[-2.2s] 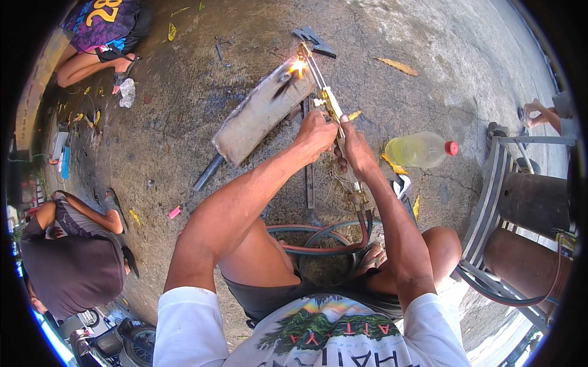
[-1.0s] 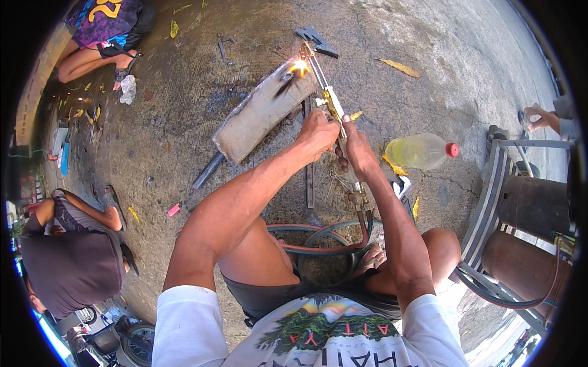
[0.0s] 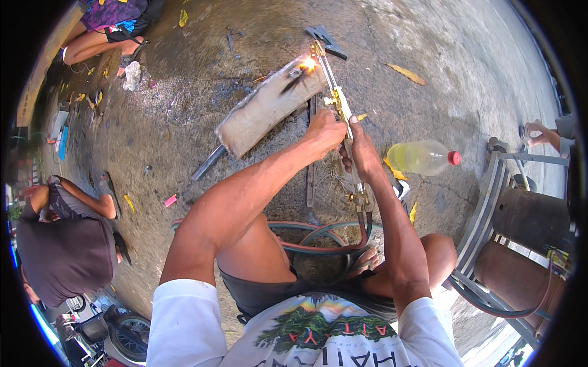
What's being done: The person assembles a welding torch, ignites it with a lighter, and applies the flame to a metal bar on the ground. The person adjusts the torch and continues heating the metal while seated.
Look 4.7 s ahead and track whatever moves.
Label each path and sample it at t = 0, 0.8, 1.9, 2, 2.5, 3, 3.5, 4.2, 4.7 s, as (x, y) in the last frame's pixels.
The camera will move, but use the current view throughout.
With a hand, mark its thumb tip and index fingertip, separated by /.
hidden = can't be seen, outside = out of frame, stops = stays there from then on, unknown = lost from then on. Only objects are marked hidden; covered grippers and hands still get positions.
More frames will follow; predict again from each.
brass cutting torch: (344, 110) (344, 111) (434, 116) (438, 117) (426, 114) (434, 110) (436, 115) (441, 117) (458, 113)
small black lighter: hidden hidden (363, 164) (366, 169) (368, 178) (370, 176) hidden hidden (375, 181)
left hand: (343, 123)/(342, 128) (345, 124)/(342, 129) (389, 180)/(377, 182) (391, 184)/(379, 184) (389, 202)/(369, 195) (385, 200)/(373, 186) (393, 218)/(409, 194) (394, 221)/(401, 200) (395, 200)/(380, 187)
right hand: (355, 117)/(340, 141) (355, 118)/(343, 141) (468, 114)/(426, 112) (469, 117)/(427, 115) (452, 111)/(413, 120) (471, 118)/(420, 120) (470, 117)/(419, 119) (475, 121)/(423, 119) (495, 135)/(441, 122)

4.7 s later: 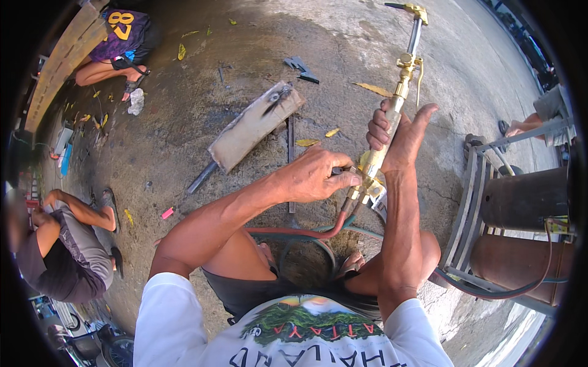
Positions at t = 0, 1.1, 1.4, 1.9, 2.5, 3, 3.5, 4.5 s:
brass cutting torch: (398, 99) (393, 99) (395, 100) (398, 101) (400, 100) (398, 105) (397, 104) (388, 126)
small black lighter: (337, 171) hidden hidden hidden hidden hidden hidden (260, 20)
left hand: (356, 184)/(343, 177) (351, 201)/(350, 184) (353, 196)/(349, 180) (352, 190)/(346, 177) (353, 188)/(347, 176) (356, 207)/(372, 189) (357, 211)/(375, 194) outside
right hand: (440, 110)/(387, 111) (435, 114)/(382, 120) (422, 106)/(380, 117) (423, 105)/(385, 115) (427, 106)/(386, 113) (425, 103)/(383, 111) (424, 104)/(380, 114) (421, 122)/(369, 141)

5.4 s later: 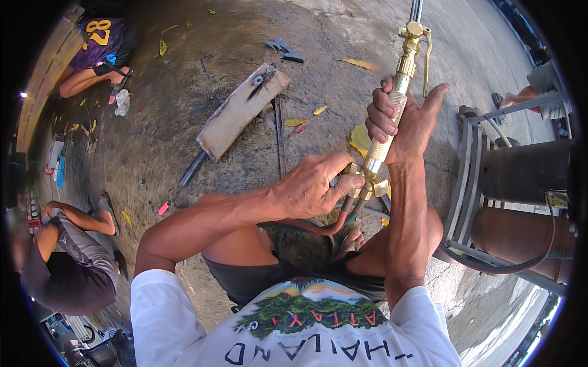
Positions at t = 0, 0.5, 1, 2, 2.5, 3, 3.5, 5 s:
brass cutting torch: (401, 83) (393, 82) (398, 84) (379, 85) (349, 80) (344, 79) (345, 77) (354, 78)
small black lighter: (334, 181) (331, 177) (305, 178) (260, 181) (245, 34) outside (284, 20) (352, 51)
left hand: (360, 183)/(350, 168) (353, 176)/(336, 178) (356, 185)/(347, 171) (283, 188)/(261, 185) (242, 44)/(235, 38) outside (302, 21)/(287, 43) (347, 44)/(329, 35)
right hand: (449, 91)/(390, 89) (438, 88)/(380, 93) (442, 90)/(384, 95) (421, 89)/(364, 103) (405, 93)/(336, 114) (401, 94)/(332, 118) (400, 91)/(333, 112) (383, 82)/(340, 102)

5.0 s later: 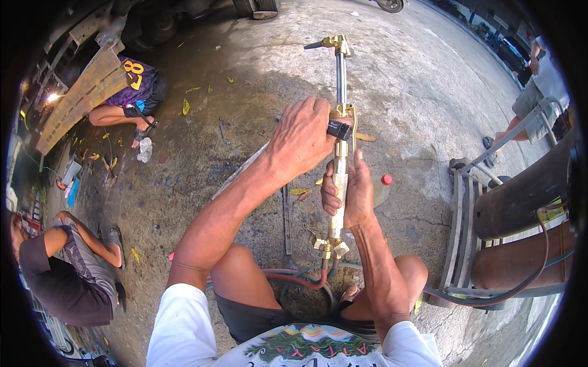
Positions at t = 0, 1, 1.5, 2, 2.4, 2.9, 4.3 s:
brass cutting torch: (341, 151) (349, 150) (348, 151) (351, 151) (352, 154) (354, 148) (351, 147)
small black lighter: (339, 129) (352, 131) (356, 128) (359, 136) (363, 137) (308, 90) (310, 181)
left hand: (335, 124)/(322, 117) (350, 123)/(340, 115) (352, 118)/(333, 121) (353, 128)/(343, 118) (358, 124)/(346, 122) (320, 103)/(304, 98) (326, 185)/(309, 199)
right hand: (365, 152)/(331, 172) (382, 151)/(338, 172) (380, 152)/(337, 172) (379, 152)/(342, 171) (387, 156)/(342, 173) (388, 156)/(343, 177) (386, 150)/(340, 169)

